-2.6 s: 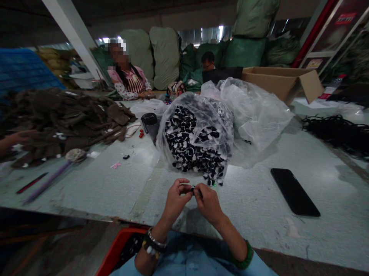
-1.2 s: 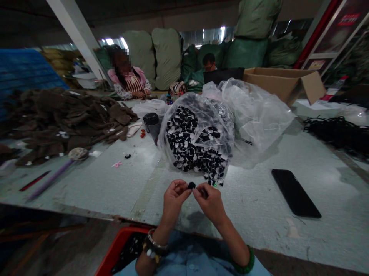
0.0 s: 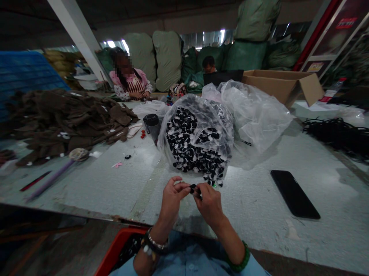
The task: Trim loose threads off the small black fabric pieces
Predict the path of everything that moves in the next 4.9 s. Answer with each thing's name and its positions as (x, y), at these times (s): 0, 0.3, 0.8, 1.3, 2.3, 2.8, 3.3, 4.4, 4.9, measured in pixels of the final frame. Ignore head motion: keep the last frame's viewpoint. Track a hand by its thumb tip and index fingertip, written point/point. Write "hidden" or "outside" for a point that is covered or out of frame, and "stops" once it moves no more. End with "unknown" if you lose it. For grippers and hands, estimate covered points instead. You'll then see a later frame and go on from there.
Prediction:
metal thread snips: (198, 191) (199, 194) (198, 198) (198, 193) (206, 192) (207, 183) (203, 188) (208, 194) (210, 188)
left hand: (189, 188)/(182, 179) (189, 188)/(184, 181) (190, 190)/(189, 185) (190, 188)/(190, 183) (191, 194)/(188, 181) (193, 188)/(191, 179) (195, 188)/(191, 184) (193, 189)/(189, 181) (191, 185)/(186, 181)

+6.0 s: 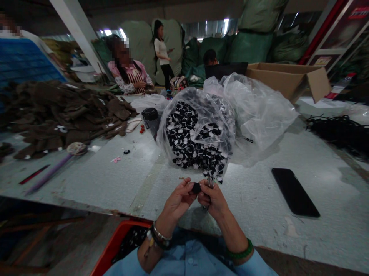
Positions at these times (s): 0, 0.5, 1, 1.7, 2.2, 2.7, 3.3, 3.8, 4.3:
metal thread snips: (209, 191) (217, 195) (212, 180) (213, 177) (212, 181) (199, 186) (202, 189) (199, 187) (204, 190)
small black fabric piece: (196, 188) (183, 200) hidden hidden hidden hidden hidden hidden hidden
small black fabric piece: hidden hidden (207, 178) (204, 179) (198, 179) (196, 186) (197, 187) (193, 185) (192, 187)
left hand: (193, 185)/(189, 180) (179, 196)/(175, 188) (121, 234)/(116, 232) (200, 182)/(198, 176) (198, 180)/(192, 171) (198, 189)/(193, 175) (195, 190)/(193, 177) (191, 187)/(187, 176) (190, 189)/(188, 176)
right hand: (201, 184)/(202, 188) (209, 186)/(207, 189) (210, 181)/(214, 182) (208, 175)/(207, 179) (204, 178)/(202, 179) (204, 188)/(200, 186) (202, 192)/(198, 191) (199, 189)/(197, 189) (197, 183)/(198, 186)

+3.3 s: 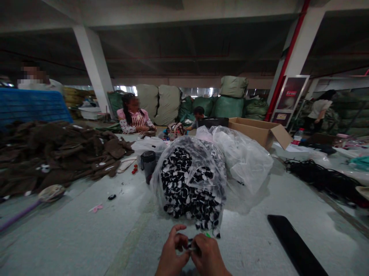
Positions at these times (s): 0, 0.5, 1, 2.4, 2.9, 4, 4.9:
metal thread snips: (196, 248) (193, 245) (199, 248) (197, 241) (198, 243) (203, 241) (205, 245)
small black fabric piece: (190, 245) (186, 242) (185, 244) (189, 238) (186, 236) (191, 234) (191, 241)
left hand: (189, 250)/(186, 229) (184, 244)/(180, 229) (184, 246)/(181, 228) (188, 241)/(186, 228) (184, 235)/(179, 223) (188, 236)/(183, 229) (187, 243)/(182, 230)
right hand: (197, 252)/(192, 250) (193, 248)/(190, 248) (191, 237)/(192, 243) (194, 240)/(192, 241) (192, 237)/(190, 241) (194, 238)/(194, 247) (197, 236)/(198, 240)

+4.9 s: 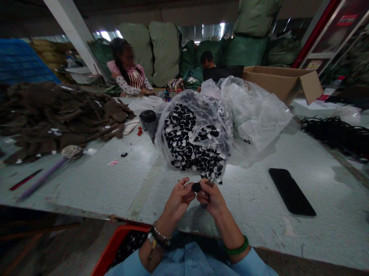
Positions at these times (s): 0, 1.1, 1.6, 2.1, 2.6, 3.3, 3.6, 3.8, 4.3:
metal thread snips: (209, 190) (204, 175) (201, 168) (205, 179) (209, 183) (197, 188) (196, 187) (202, 186) (201, 186)
small black fabric piece: hidden hidden (194, 171) (192, 178) (193, 178) (193, 184) (192, 183) (194, 181) (192, 183)
left hand: (193, 188)/(188, 179) (114, 249)/(108, 244) (168, 197)/(165, 195) (189, 175)/(189, 173) (191, 179)/(185, 172) (192, 184)/(189, 172) (192, 183)/(189, 172) (194, 184)/(188, 171) (191, 187)/(189, 175)
right hand: (201, 184)/(203, 186) (201, 174)/(200, 176) (196, 169)/(195, 172) (198, 179)/(194, 177) (200, 180)/(198, 182) (197, 186)/(195, 186) (196, 187)/(194, 187) (198, 184)/(195, 185) (198, 186)/(197, 189)

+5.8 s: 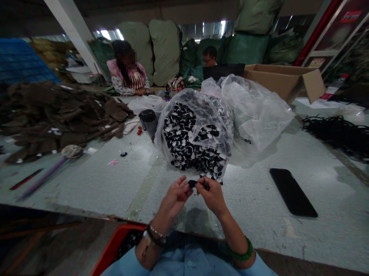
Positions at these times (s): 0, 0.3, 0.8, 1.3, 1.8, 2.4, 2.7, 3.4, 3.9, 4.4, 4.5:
metal thread snips: (206, 186) (205, 188) (203, 187) (201, 190) (198, 190) (196, 190) (202, 192) (204, 187) (203, 186) (203, 189) (206, 194)
small black fabric piece: (192, 183) (191, 184) (192, 185) (191, 187) (192, 189) (190, 189) (190, 190) (193, 183) (196, 185) (195, 190) (195, 187)

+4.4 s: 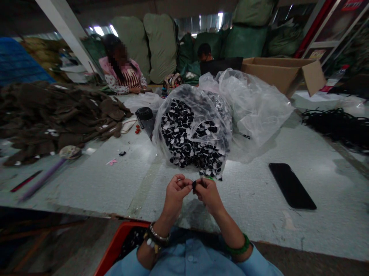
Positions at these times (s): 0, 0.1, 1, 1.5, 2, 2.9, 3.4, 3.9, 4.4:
metal thread snips: (202, 185) (205, 190) (204, 188) (202, 190) (202, 191) (207, 188) (208, 197) (207, 198) (205, 196)
small black fabric piece: (194, 186) (194, 183) (192, 187) (189, 191) (192, 191) (192, 195) (195, 188) (194, 191) (195, 188)
right hand: (195, 184)/(195, 187) (196, 183)/(197, 185) (195, 186)/(195, 192) (195, 190)/(193, 194) (196, 190)/(196, 194) (196, 191)/(199, 196) (201, 187)/(202, 192) (200, 191)/(201, 194) (199, 190)/(200, 190)

